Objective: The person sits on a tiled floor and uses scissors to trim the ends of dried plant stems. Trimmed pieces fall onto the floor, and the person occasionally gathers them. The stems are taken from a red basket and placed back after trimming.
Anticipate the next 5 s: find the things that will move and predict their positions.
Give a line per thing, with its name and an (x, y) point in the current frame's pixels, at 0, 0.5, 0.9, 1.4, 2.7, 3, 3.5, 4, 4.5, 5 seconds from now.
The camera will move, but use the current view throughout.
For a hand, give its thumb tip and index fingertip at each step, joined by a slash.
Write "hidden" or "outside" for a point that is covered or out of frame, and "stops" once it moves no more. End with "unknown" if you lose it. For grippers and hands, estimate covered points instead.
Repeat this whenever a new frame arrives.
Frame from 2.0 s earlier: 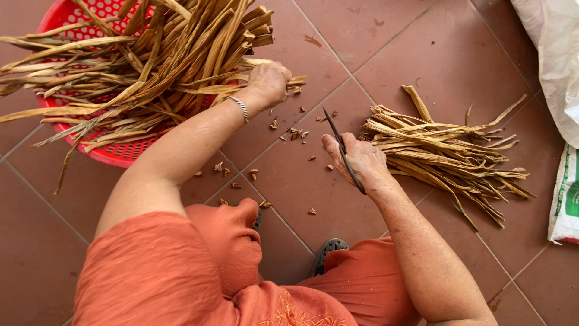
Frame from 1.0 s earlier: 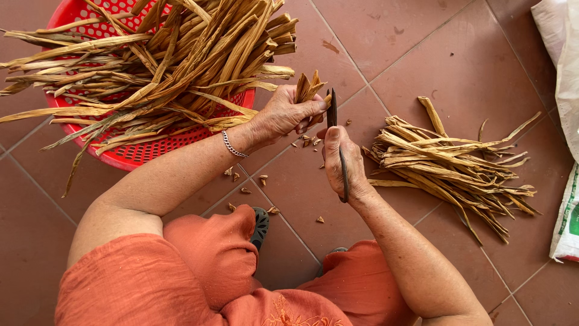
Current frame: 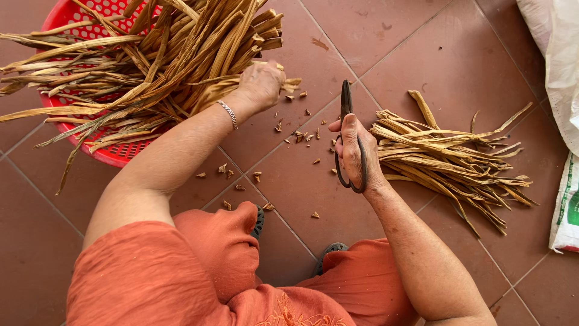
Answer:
black metal scissors: (349, 134) (332, 137) (331, 138) (331, 137) (333, 137) (328, 134) (323, 133) (322, 134) (327, 128) (338, 128)
bunch of dried stems: (249, 83) (287, 89) (290, 91) (288, 89) (236, 69) (270, 73) (280, 79) (284, 81) (283, 84) (256, 48)
left hand: (279, 83)/(276, 87) (315, 90)/(310, 99) (316, 96)/(311, 103) (315, 95)/(308, 104) (268, 64)/(260, 55) (299, 84)/(295, 78) (305, 87)/(302, 86) (305, 86)/(301, 88) (302, 92)/(298, 92) (287, 50)/(283, 42)
right hand: (351, 115)/(332, 132) (328, 122)/(317, 128) (326, 124)/(319, 130) (326, 125)/(318, 129) (326, 121)/(321, 132) (319, 122)/(318, 127) (313, 120)/(315, 124) (315, 123)/(313, 128) (329, 116)/(315, 126) (345, 106)/(322, 120)

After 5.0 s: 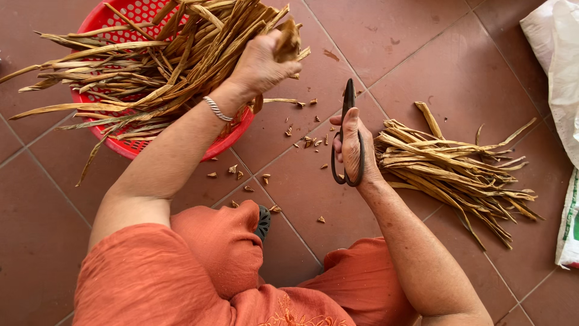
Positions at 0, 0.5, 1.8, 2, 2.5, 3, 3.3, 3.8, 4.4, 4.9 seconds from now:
black metal scissors: (348, 132) (349, 138) (311, 150) (308, 149) (308, 140) (303, 135) (301, 134) (315, 131) (305, 142) (312, 125)
bunch of dried stems: (274, 54) (271, 79) (261, 94) (254, 97) (277, 91) (280, 92) (278, 92) (198, 64) (225, 58) (260, 90)
left hand: (303, 58)/(299, 50) (299, 73)/(299, 73) (290, 99)/(288, 90) (278, 101)/(276, 97) (309, 100)/(306, 98) (306, 100)/(307, 100) (300, 101)/(295, 104) (238, 48)/(234, 39) (263, 33)/(254, 23) (282, 104)/(284, 85)
right hand: (356, 111)/(332, 125) (356, 120)/(337, 129) (317, 120)/(303, 128) (310, 121)/(297, 127) (313, 122)/(294, 121) (302, 125)/(290, 124) (304, 125)/(291, 126) (327, 115)/(306, 120) (310, 124)/(295, 130) (318, 111)/(301, 106)

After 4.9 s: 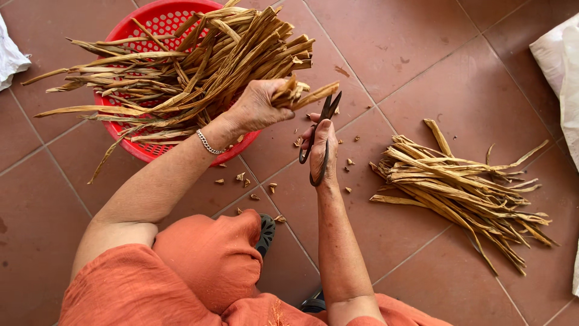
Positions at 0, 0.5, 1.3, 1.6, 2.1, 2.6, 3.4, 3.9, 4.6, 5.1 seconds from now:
black metal scissors: (321, 136) (326, 136) (332, 140) (320, 144) (314, 142) (317, 143) (316, 141) (349, 141) (317, 148) (315, 144)
bunch of dried stems: (271, 100) (280, 107) (230, 80) (252, 84) (278, 83) (290, 96) (289, 100) (259, 95) (261, 73) (277, 70)
left hand: (292, 114)/(295, 96) (296, 124)/(299, 109) (267, 60)/(269, 56) (285, 74)/(282, 68) (315, 87)/(306, 84) (318, 105)/(317, 103) (316, 113)/(318, 107) (292, 93)/(288, 90) (300, 60)/(297, 53) (310, 70)/(308, 59)
right hand: (327, 122)/(310, 117) (325, 123)/(316, 122) (344, 125)/(322, 127) (328, 126)/(310, 132) (315, 129)/(305, 128) (314, 130)/(310, 120) (315, 133)/(308, 128) (368, 122)/(338, 126) (318, 130)/(307, 136) (315, 129)/(304, 132)

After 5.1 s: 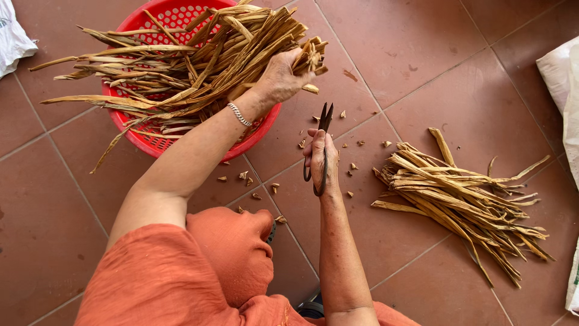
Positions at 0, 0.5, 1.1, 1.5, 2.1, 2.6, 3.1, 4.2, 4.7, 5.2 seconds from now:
black metal scissors: (320, 147) (321, 144) (339, 144) (326, 147) (311, 144) (320, 144) (320, 143) (332, 144) (302, 147) (305, 138)
bunch of dried stems: (288, 71) (298, 96) (240, 77) (246, 62) (279, 79) (295, 88) (298, 94) (243, 80) (264, 80) (274, 83)
left hand: (320, 72)/(319, 62) (327, 105)/(323, 104) (278, 50)/(276, 46) (287, 48)/(279, 43) (310, 88)/(301, 81) (321, 100)/(320, 94) (323, 107)/(318, 106) (283, 52)/(279, 51) (299, 70)/(294, 70) (297, 91)/(295, 81)
right hand: (322, 131)/(309, 134) (320, 129)/(311, 127) (349, 129)/(328, 130) (333, 131)/(316, 135) (311, 130)/(303, 127) (316, 129)/(314, 124) (318, 130)/(314, 124) (323, 127)/(322, 133) (293, 131)/(295, 141) (302, 124)/(295, 122)

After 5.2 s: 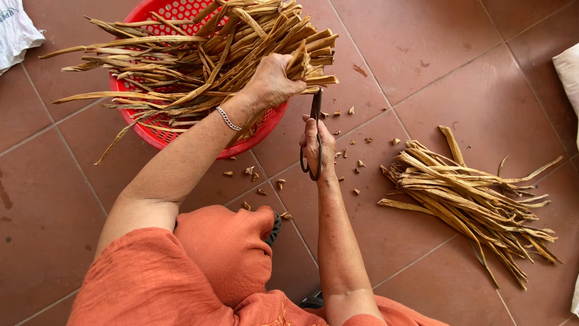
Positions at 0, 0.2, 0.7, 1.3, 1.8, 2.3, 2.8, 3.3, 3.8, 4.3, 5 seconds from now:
black metal scissors: (313, 134) (316, 135) (316, 135) (332, 135) (325, 145) (317, 138) (316, 140) (317, 139) (327, 144) (316, 139) (315, 138)
bunch of dried stems: (282, 77) (294, 80) (300, 88) (276, 81) (288, 88) (295, 89) (293, 90) (293, 94) (292, 81) (299, 89) (297, 91)
left hand: (306, 86)/(304, 76) (314, 91)/(312, 85) (319, 101)/(319, 93) (307, 84)/(307, 79) (312, 95)/(312, 90) (319, 105)/(320, 98) (319, 108)/(322, 100) (316, 109)/(316, 100) (322, 83)/(319, 73) (323, 102)/(319, 94) (318, 107)/(318, 103)
right hand: (310, 120)/(303, 118) (316, 123)/(307, 116) (318, 123)/(310, 117) (336, 119)/(322, 123) (328, 126)/(315, 131) (316, 125)/(312, 120) (316, 126)/(309, 129) (325, 127)/(309, 129) (330, 130)/(320, 132) (316, 125)/(314, 121) (317, 128)/(312, 124)

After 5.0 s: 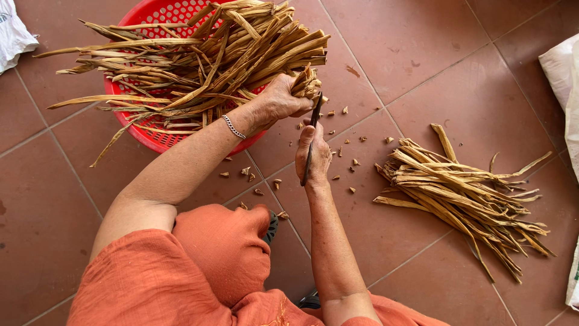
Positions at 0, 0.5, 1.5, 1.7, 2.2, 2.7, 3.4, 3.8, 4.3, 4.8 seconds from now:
black metal scissors: (310, 137) (319, 139) (313, 137) (316, 136) (317, 136) (313, 136) (328, 127) (359, 123) (363, 116) (415, 122)
bunch of dried stems: (291, 91) (289, 93) (292, 87) (292, 90) (292, 90) (291, 91) (275, 97) (171, 74) (83, 85) hidden
single long dried stem: hidden hidden hidden hidden hidden hidden (299, 117) (284, 114) (262, 120) (276, 112)
left hand: (312, 106)/(312, 102) (308, 108)/(309, 102) (312, 101)/(315, 87) (310, 104)/(307, 100) (317, 99)/(314, 100) (318, 100)/(315, 100) (307, 95)/(304, 96) (199, 11)/(192, 23) (215, 174)/(198, 173) (260, 261)/(248, 265)
right hand: (311, 127)/(307, 124) (335, 122)/(310, 128) (310, 122)/(309, 118) (312, 121)/(311, 117) (313, 123)/(313, 114) (310, 125)/(308, 125) (318, 113)/(317, 111) (344, 110)/(346, 107) (346, 105)/(350, 99) (394, 104)/(399, 96)

